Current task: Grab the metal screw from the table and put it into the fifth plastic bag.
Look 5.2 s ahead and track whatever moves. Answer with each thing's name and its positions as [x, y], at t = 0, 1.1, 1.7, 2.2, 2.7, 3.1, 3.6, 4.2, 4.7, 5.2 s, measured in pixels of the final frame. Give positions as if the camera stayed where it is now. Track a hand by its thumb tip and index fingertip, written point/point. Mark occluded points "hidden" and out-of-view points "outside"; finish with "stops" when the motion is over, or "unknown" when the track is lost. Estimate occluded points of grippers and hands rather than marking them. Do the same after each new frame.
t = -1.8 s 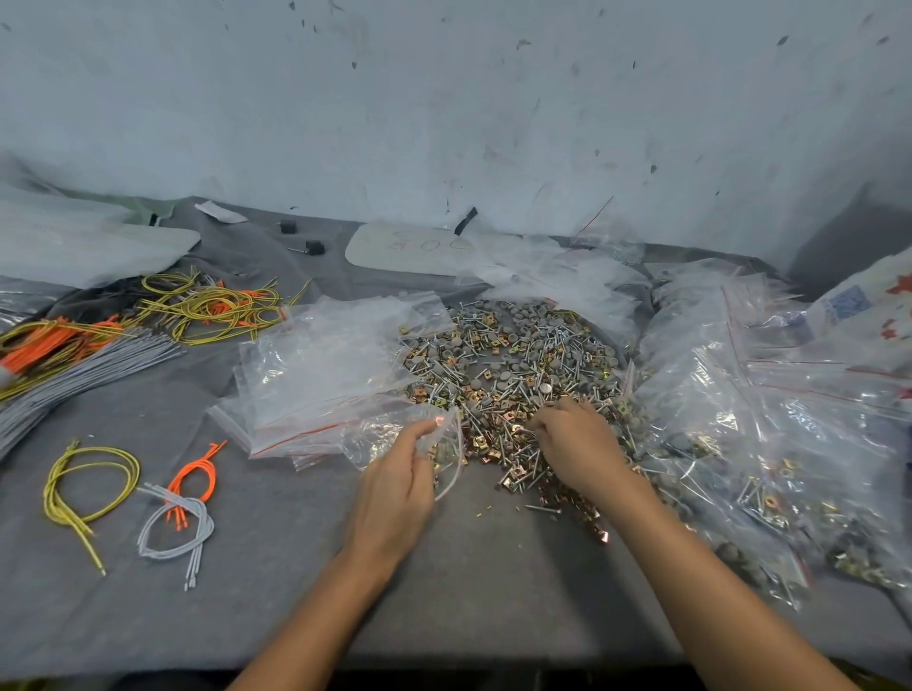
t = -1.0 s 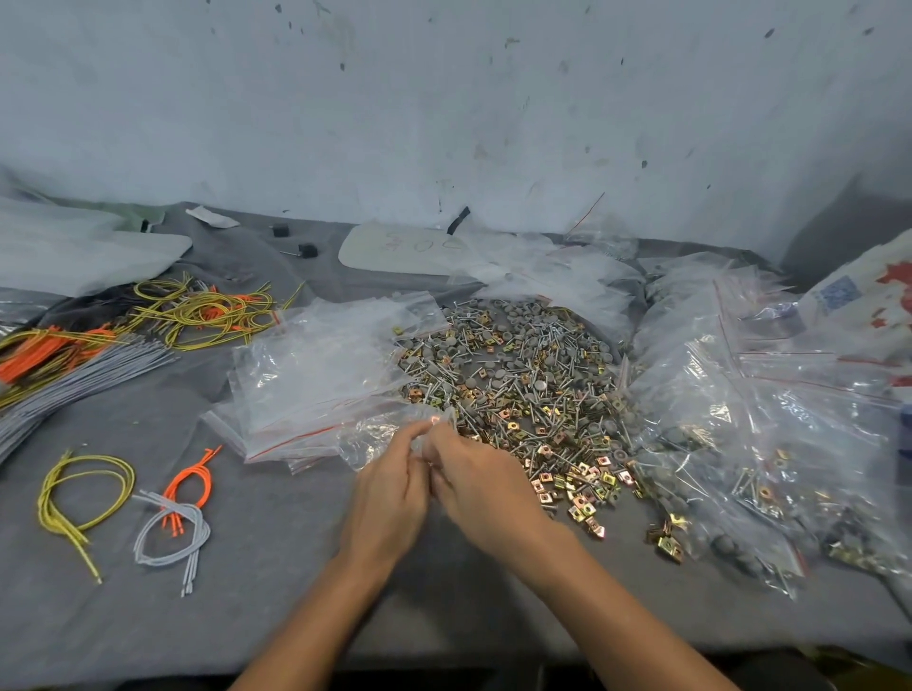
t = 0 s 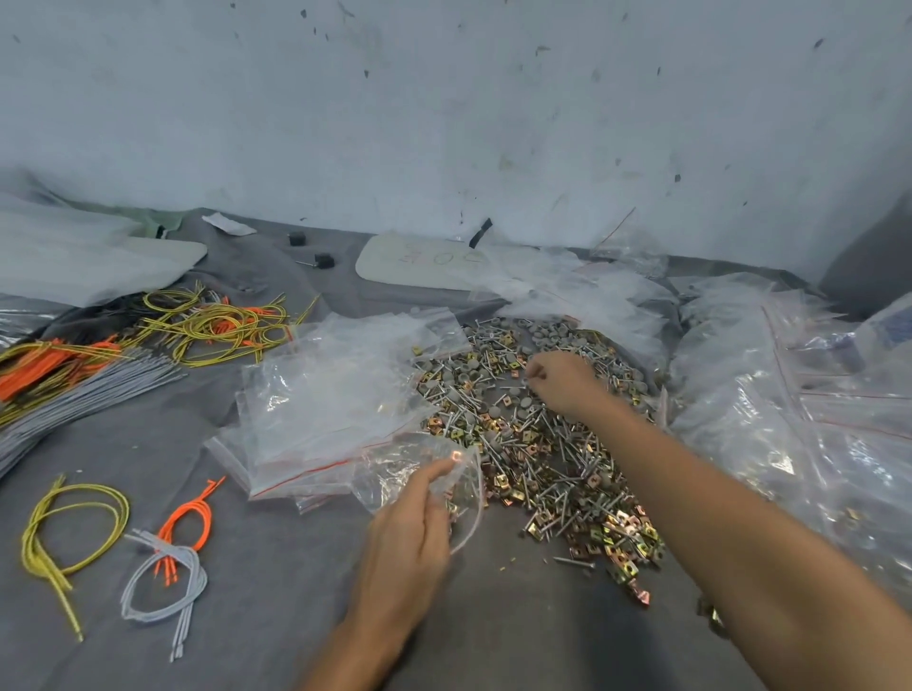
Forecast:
right hand: [534, 379]/[525, 380] [548, 395]/[543, 384] [459, 504]/[450, 492] [459, 492]/[457, 481] [491, 488]/[480, 475] [575, 411]/[572, 416] [575, 410]/[576, 412] [526, 391]/[541, 407] [503, 448]/[511, 452] [461, 510]/[445, 489]

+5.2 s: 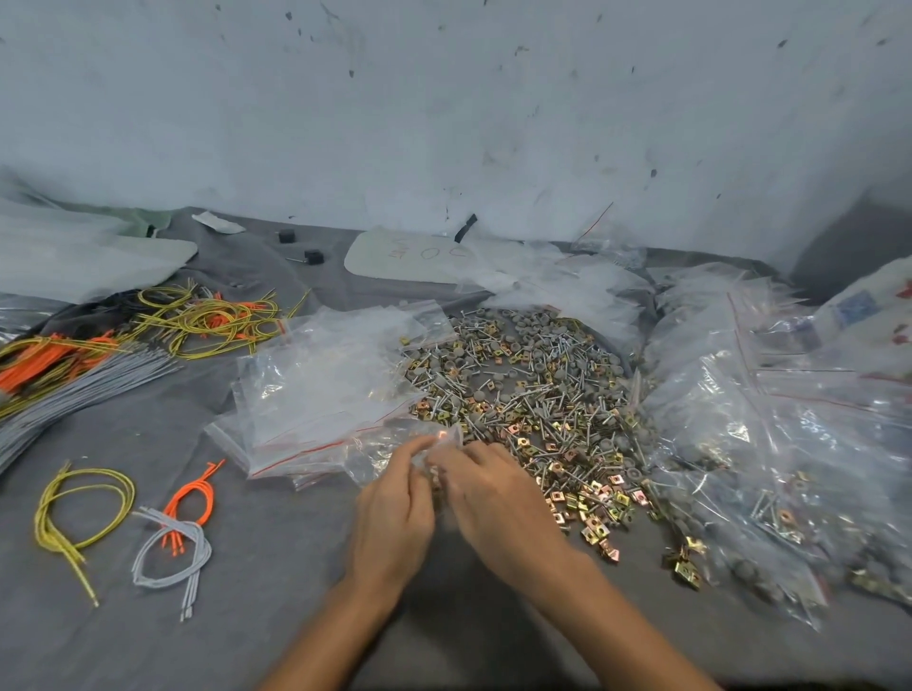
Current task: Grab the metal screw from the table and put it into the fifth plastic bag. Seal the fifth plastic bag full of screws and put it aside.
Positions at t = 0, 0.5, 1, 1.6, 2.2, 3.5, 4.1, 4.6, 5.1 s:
clear zip bag with red seal: [395, 450] [398, 456] [397, 449] [396, 449] [392, 455] [444, 493] [547, 662] hidden outside
left hand: [417, 467]/[434, 434] [426, 470]/[441, 440] [426, 470]/[443, 440] [426, 470]/[443, 441] [429, 470]/[442, 440] [419, 469]/[420, 449] [458, 488]/[458, 476] [484, 529]/[485, 512] [412, 538]/[411, 506]
right hand: [446, 479]/[430, 461] [492, 407]/[484, 406] [470, 386]/[469, 387] [491, 378]/[487, 384] [446, 474]/[444, 467] [486, 424]/[481, 428] [473, 483]/[469, 450] [492, 509]/[495, 500] [584, 510]/[599, 516]

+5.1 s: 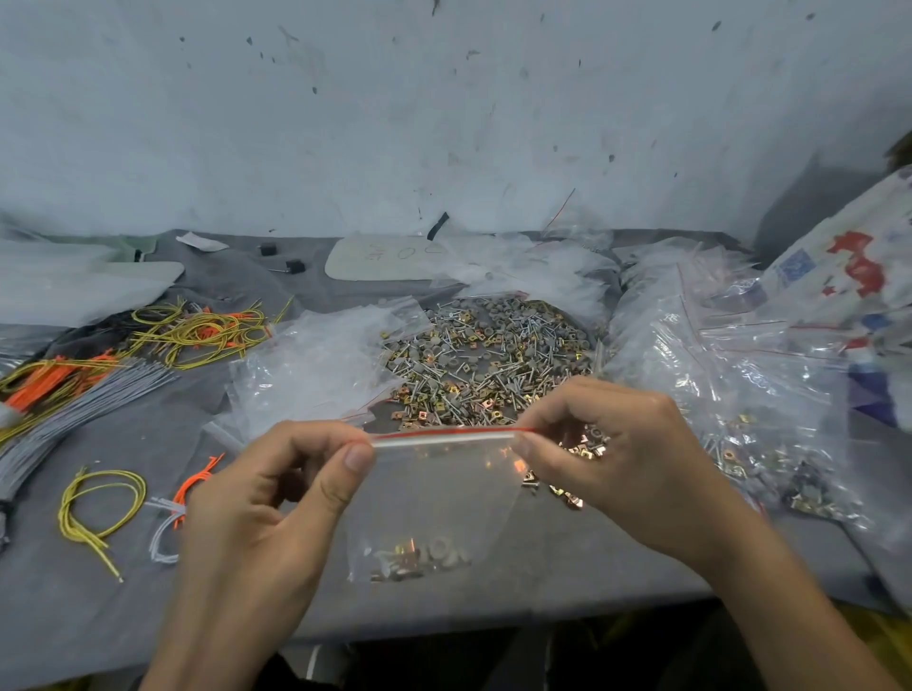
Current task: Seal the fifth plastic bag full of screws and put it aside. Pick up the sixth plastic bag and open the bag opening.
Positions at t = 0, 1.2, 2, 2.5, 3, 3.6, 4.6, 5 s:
clear zip bag with red seal: [432, 506] [757, 313] [727, 361] stops
clear zip bag with red seal: hidden hidden hidden [333, 374] [417, 438] [408, 462] [361, 469] [368, 470]
left hand: [361, 461]/[365, 444] [430, 489]/[453, 469] [334, 417]/[342, 414] [372, 396]/[365, 403] [423, 488]/[405, 490] [419, 523]/[412, 505] [394, 493]/[394, 463] [419, 476]/[419, 466]
right hand: [512, 441]/[522, 444] [784, 289]/[784, 296] [654, 390]/[656, 372] [473, 539]/[468, 526] [429, 490]/[415, 454] [405, 486]/[434, 463] [400, 490]/[407, 480] [541, 443]/[535, 439]

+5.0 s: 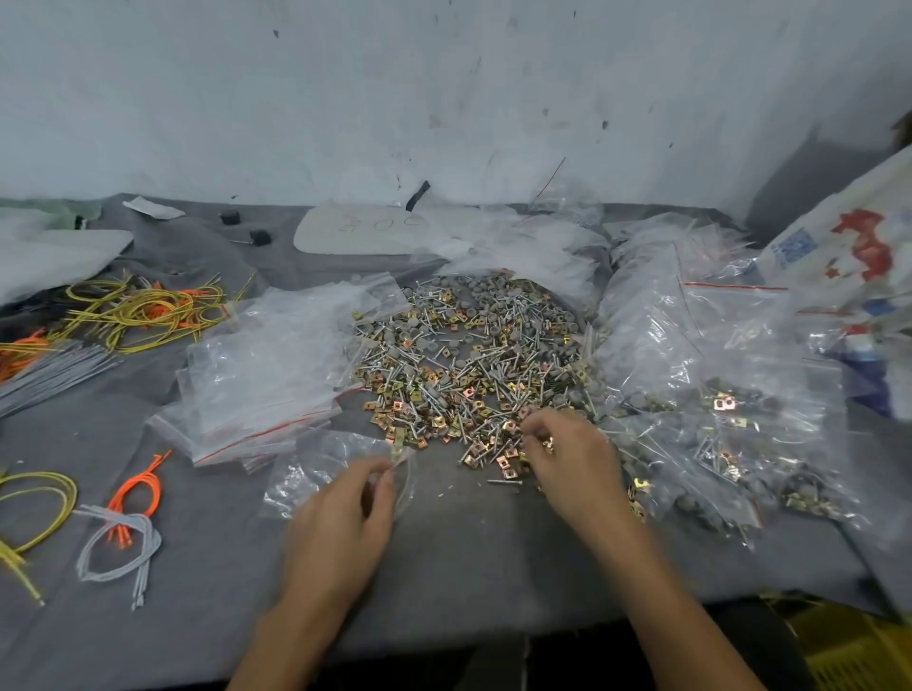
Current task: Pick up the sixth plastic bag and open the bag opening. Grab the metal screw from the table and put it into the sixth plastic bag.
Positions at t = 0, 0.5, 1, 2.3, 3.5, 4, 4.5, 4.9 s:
clear zip bag with red seal: [333, 472] [335, 475] [325, 475] [336, 477] [334, 478] [313, 490] [322, 488] [322, 489]
silver metal screw: [503, 482] [503, 482] [503, 482] [503, 482] [503, 482] [503, 482] [477, 474] [442, 466]
left hand: [391, 477]/[391, 465] [386, 486]/[393, 469] [374, 490]/[388, 462] [374, 493]/[390, 462] [375, 493]/[390, 462] [365, 486]/[375, 452] [369, 491]/[378, 453] [372, 492]/[381, 455]
right hand: [526, 438]/[520, 434] [544, 427]/[547, 436] [383, 483]/[384, 475] [530, 429]/[518, 428] [495, 412]/[497, 422] [376, 462]/[386, 467] [494, 476]/[496, 476] [443, 465]/[454, 478]

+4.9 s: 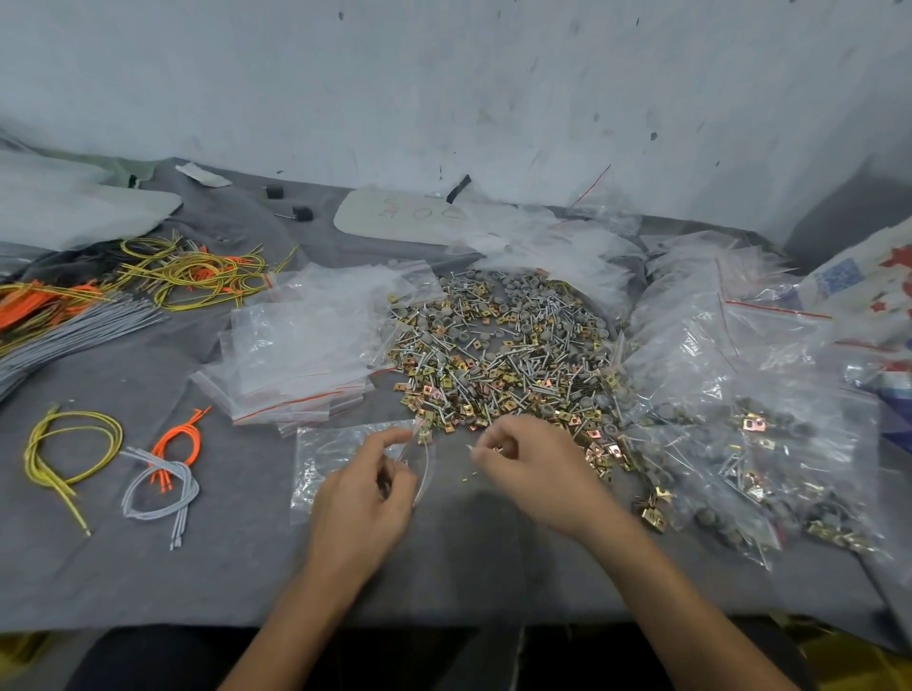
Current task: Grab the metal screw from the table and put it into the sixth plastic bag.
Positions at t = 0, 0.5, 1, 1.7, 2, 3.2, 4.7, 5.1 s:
clear zip bag with red seal: [356, 459] [344, 459] [352, 425] [374, 409] [370, 406] [371, 413] stops
left hand: [403, 467]/[414, 433] [400, 462]/[412, 424] [409, 420]/[419, 391] [408, 415]/[419, 387] stops
right hand: [473, 450]/[482, 463] [402, 437]/[417, 455] [494, 456]/[491, 447] [489, 438]/[492, 450] [431, 399]/[436, 403] [530, 420]/[507, 414] [479, 392]/[466, 385] [530, 429]/[511, 423]

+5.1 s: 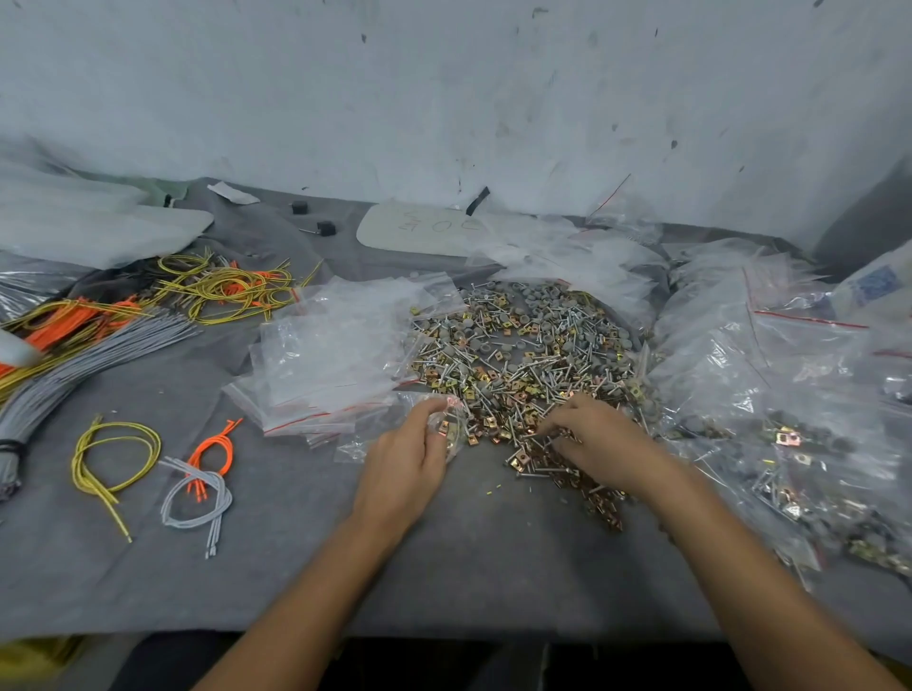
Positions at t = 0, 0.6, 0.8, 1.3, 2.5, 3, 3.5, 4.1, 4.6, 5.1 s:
right hand: [555, 442]/[536, 435] [549, 421]/[551, 426] [496, 420]/[497, 422] [451, 432]/[435, 430] [522, 461]/[526, 455] [513, 437]/[515, 427] [438, 419]/[431, 417] [524, 463]/[528, 463] [517, 453]/[518, 452] [533, 444]/[528, 442]

